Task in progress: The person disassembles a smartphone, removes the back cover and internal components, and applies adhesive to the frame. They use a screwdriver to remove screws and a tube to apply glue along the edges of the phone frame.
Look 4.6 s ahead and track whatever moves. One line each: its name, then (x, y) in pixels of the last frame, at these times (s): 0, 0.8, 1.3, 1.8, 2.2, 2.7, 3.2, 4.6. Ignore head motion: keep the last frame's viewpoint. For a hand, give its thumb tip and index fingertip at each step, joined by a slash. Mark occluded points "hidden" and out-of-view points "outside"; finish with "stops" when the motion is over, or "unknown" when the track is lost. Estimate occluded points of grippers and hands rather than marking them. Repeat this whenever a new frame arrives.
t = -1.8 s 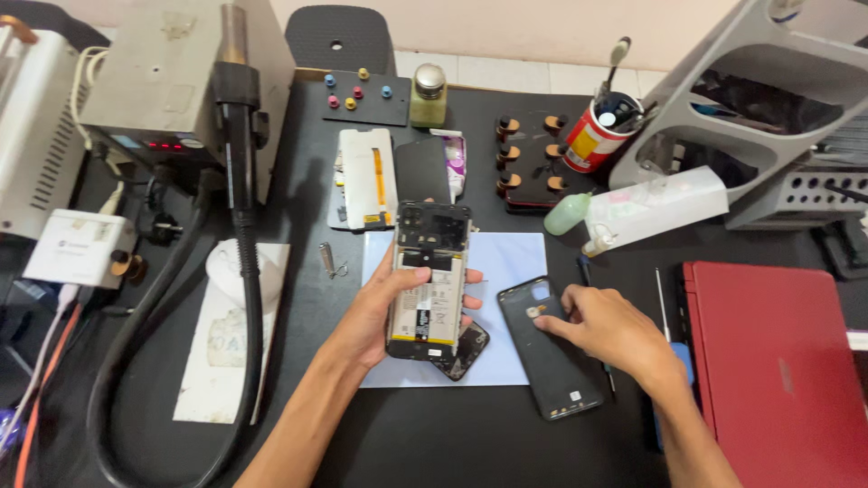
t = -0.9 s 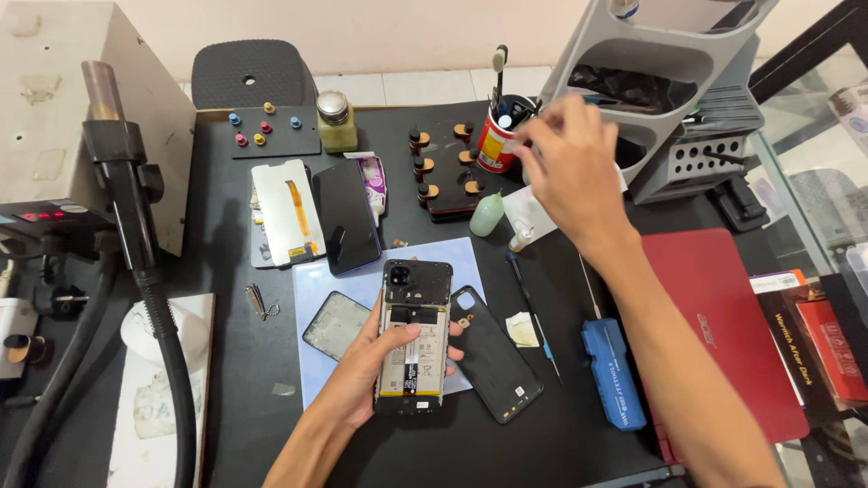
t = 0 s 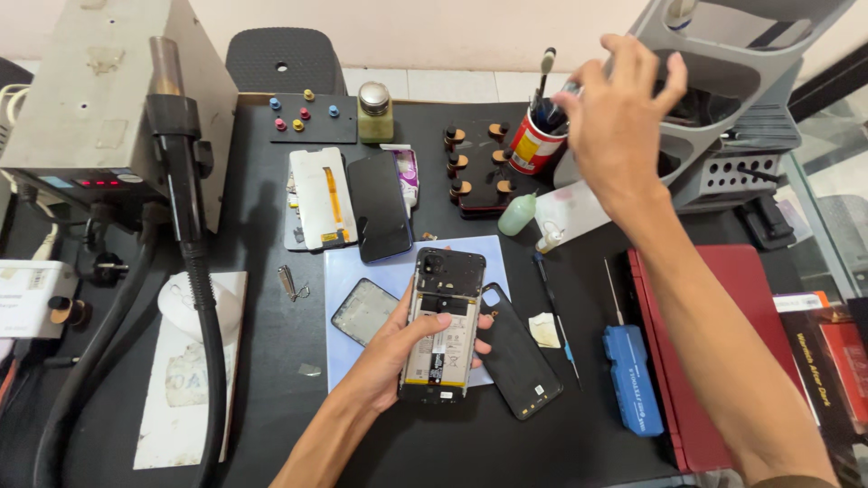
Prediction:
opened smartphone with exposed battery: (442, 325) (444, 339) (434, 333) (349, 279) (271, 258) (271, 260) (272, 259) (406, 308)
grey phone middle frame: (372, 316) (372, 316) (372, 316) (418, 356) (385, 333) (387, 338) (389, 338) (368, 335)
black precision screwdriver: (560, 108) (582, 341) (608, 357) (462, 358) (419, 356) (417, 376) (460, 345) (612, 55)
thin black and blue pry tool: (556, 316) (556, 316) (579, 332) (510, 369) (435, 409) hidden hidden (571, 98)
black motherboard cover plate: (450, 272) (450, 284) (434, 274) (315, 222) (224, 204) (226, 208) (223, 204) (387, 249)
left hand: (449, 318)/(457, 272) (454, 321)/(480, 311) (439, 316)/(464, 297) (331, 262)/(366, 228) (243, 242)/(275, 201) (248, 245)/(278, 204) (249, 243)/(280, 200) (396, 280)/(431, 264)
right hand: (558, 102)/(578, 90) (566, 345)/(589, 345) (579, 361)/(590, 365) (427, 356)/(432, 366) (399, 330)/(398, 365) (405, 366)/(413, 352) (434, 345)/(427, 368) (595, 68)/(611, 69)

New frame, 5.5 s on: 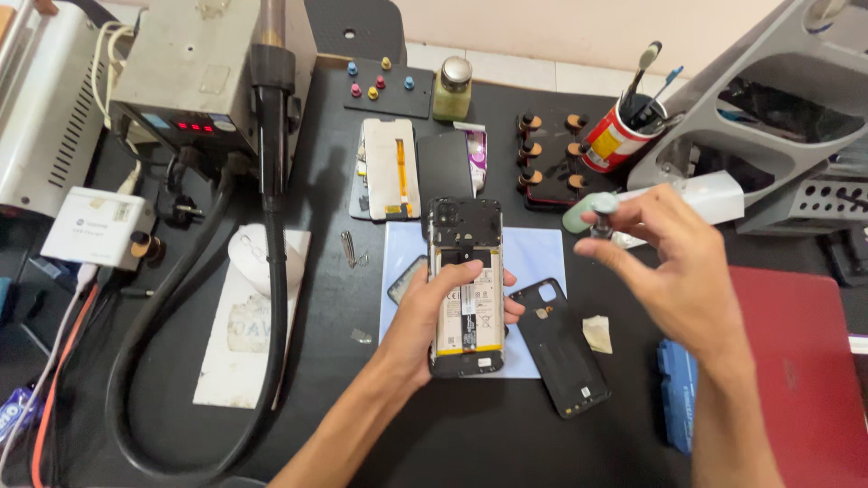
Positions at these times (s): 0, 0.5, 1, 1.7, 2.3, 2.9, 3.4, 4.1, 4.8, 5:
opened smartphone with exposed battery: (465, 287) (431, 337) (432, 348) (438, 354) (447, 364) (450, 366) (448, 366) (454, 372) (449, 368) (448, 367)
black precision screwdriver: (601, 222) (535, 309) (505, 337) (510, 344) (510, 351) (506, 353) (536, 324) (580, 311) (530, 345) (530, 343)
black motherboard cover plate: (465, 222) (429, 278) (434, 297) (442, 309) (454, 319) (456, 322) (456, 315) (459, 315) (450, 312) (450, 311)
left hand: (473, 265)/(501, 272) (433, 319)/(467, 319) (434, 340)/(459, 328) (449, 350)/(451, 313) (457, 358)/(461, 330) (460, 358)/(464, 328) (458, 356)/(469, 331) (461, 357)/(479, 348) (455, 354)/(470, 339) (454, 353)/(467, 338)
right hand: (585, 248)/(604, 218) (525, 328)/(529, 291) (492, 356)/(498, 315) (495, 346)/(517, 342) (496, 367)/(517, 322) (500, 364)/(512, 334) (534, 338)/(535, 321) (566, 321)/(564, 301) (508, 357)/(515, 328) (512, 355)/(516, 327)

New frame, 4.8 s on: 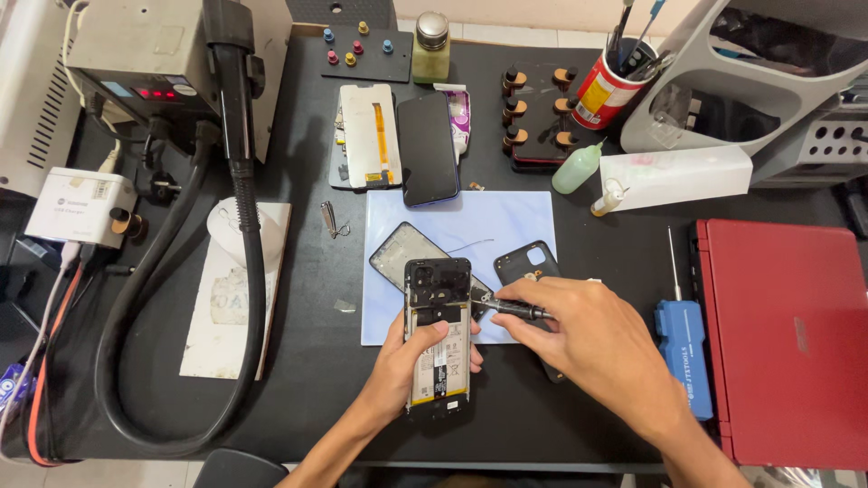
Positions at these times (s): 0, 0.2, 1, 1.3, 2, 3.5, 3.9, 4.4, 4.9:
black precision screwdriver: (515, 309) (515, 308) (499, 310) (507, 313) (505, 312) (561, 277) (518, 321) (493, 324) (489, 325)
black motherboard cover plate: (438, 282) (438, 282) (441, 289) (443, 289) (451, 292) (443, 283) (447, 287) (450, 289) (455, 295)
left hand: (443, 323)/(461, 309) (442, 322)/(457, 308) (449, 329)/(455, 293) (449, 326)/(456, 294) (455, 332)/(461, 294) (445, 325)/(459, 307) (449, 330)/(461, 309) (452, 333)/(464, 311) (455, 337)/(465, 303)
right hand: (492, 322)/(501, 293) (496, 319)/(502, 293) (497, 299)/(523, 313) (494, 320)/(519, 293) (503, 325)/(519, 304) (561, 295)/(569, 279) (505, 333)/(503, 301) (482, 339)/(481, 307) (491, 321)/(511, 333)

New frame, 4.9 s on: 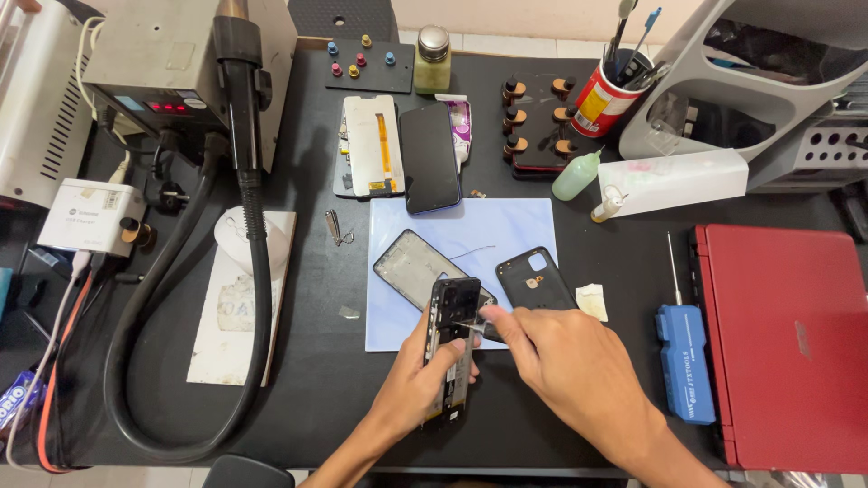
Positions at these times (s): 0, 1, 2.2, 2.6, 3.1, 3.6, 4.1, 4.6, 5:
black precision screwdriver: (491, 331) (500, 340) (561, 275) (516, 309) (536, 289) (571, 286) (573, 300) (547, 320) (538, 319)
left hand: (458, 343)/(467, 309) (462, 346)/(468, 308) (454, 339)/(467, 317) (458, 340)/(470, 314) (461, 355)/(470, 279) (449, 358)/(470, 278) (441, 350)/(464, 276) (445, 355)/(466, 280) (461, 354)/(468, 281)
right hand: (493, 326)/(513, 339) (483, 359)/(496, 319) (566, 301)/(561, 262) (504, 325)/(506, 294) (516, 298)/(522, 272) (544, 297)/(554, 263) (547, 311)/(561, 274) (531, 339)/(533, 305) (521, 329)/(538, 310)

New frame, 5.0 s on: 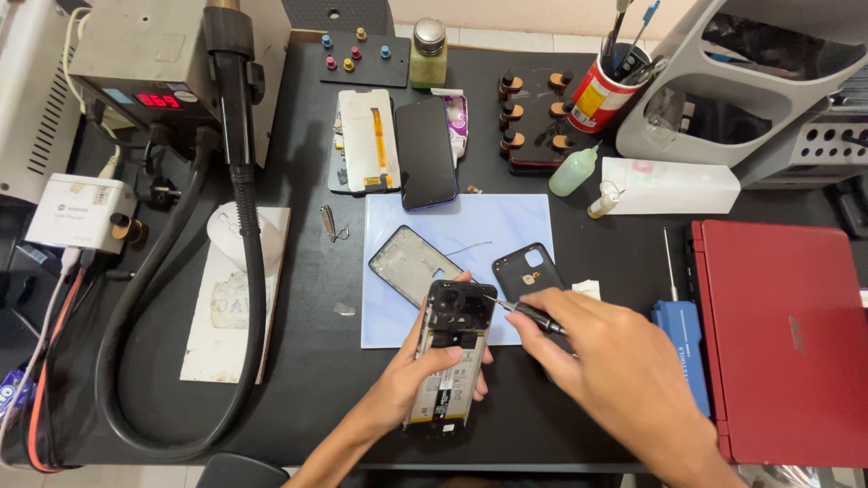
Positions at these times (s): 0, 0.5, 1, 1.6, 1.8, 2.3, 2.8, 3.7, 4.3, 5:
opened smartphone with exposed battery: (449, 359) (452, 354) (452, 357) (431, 350) (430, 351) (434, 353) (438, 353) (447, 363) (449, 370) (449, 373)
black precision screwdriver: (534, 316) (518, 310) (527, 319) (553, 299) (556, 308) hidden hidden hidden hidden hidden
black motherboard cover plate: (461, 305) (465, 308) (466, 311) (439, 292) (438, 293) (442, 296) (447, 297) (465, 291) (520, 227) (514, 236)
left hand: (457, 352)/(464, 278) (463, 349)/(465, 278) (464, 354)/(469, 282) (427, 336)/(447, 262) (427, 338)/(447, 263) (430, 340)/(449, 264) (439, 343)/(453, 270) (450, 359)/(466, 294) (447, 368)/(477, 286) (444, 376)/(480, 291)
right hand: (518, 326)/(535, 307) (527, 313)/(545, 307) (509, 336)/(530, 290) (543, 304)/(552, 295) (562, 307)/(561, 312) (538, 301)/(554, 296) (493, 329)/(502, 283) (488, 323)/(479, 277) (538, 245)/(531, 219) (527, 250)/(523, 224)

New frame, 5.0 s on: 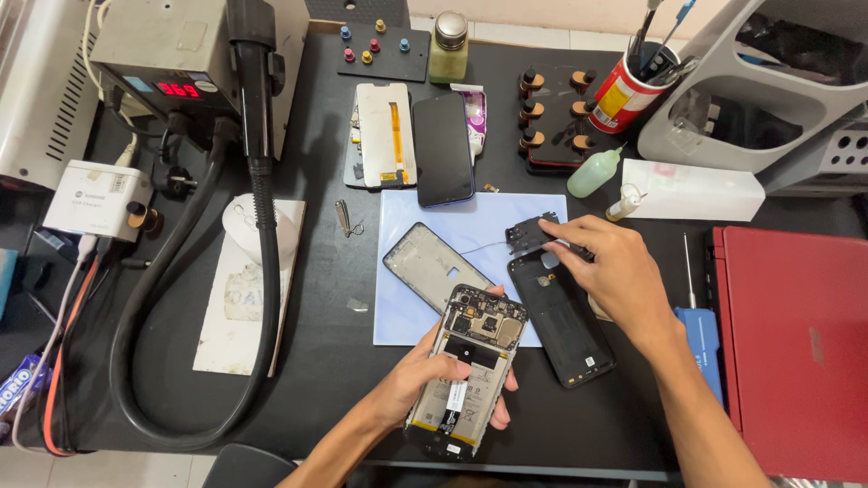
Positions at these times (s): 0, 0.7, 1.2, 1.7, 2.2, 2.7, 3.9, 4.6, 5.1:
opened smartphone with exposed battery: (465, 373) (465, 371) (457, 359) (450, 351) (451, 349) (450, 343) (454, 352) stops
black precision screwdriver: hidden hidden (503, 171) (521, 169) (540, 167) (578, 270) (516, 308) stops
tiny metal phone component: (490, 187) (490, 187) (487, 183) (487, 188) (495, 222) (508, 273) (455, 303) stops
left hand: (461, 376)/(498, 290) (464, 371)/(497, 290) (454, 358)/(487, 276) (443, 346)/(478, 268) (444, 343)/(475, 265) (444, 324)/(468, 263) (442, 321)/(480, 304) (447, 316)/(482, 301) (447, 309)/(484, 300)
right hand: (547, 250)/(544, 224) (546, 228)/(552, 212) (490, 187)/(496, 174) (496, 189)/(501, 182) (518, 172)/(527, 159) (528, 276)/(519, 264) (468, 315)/(469, 304) stops

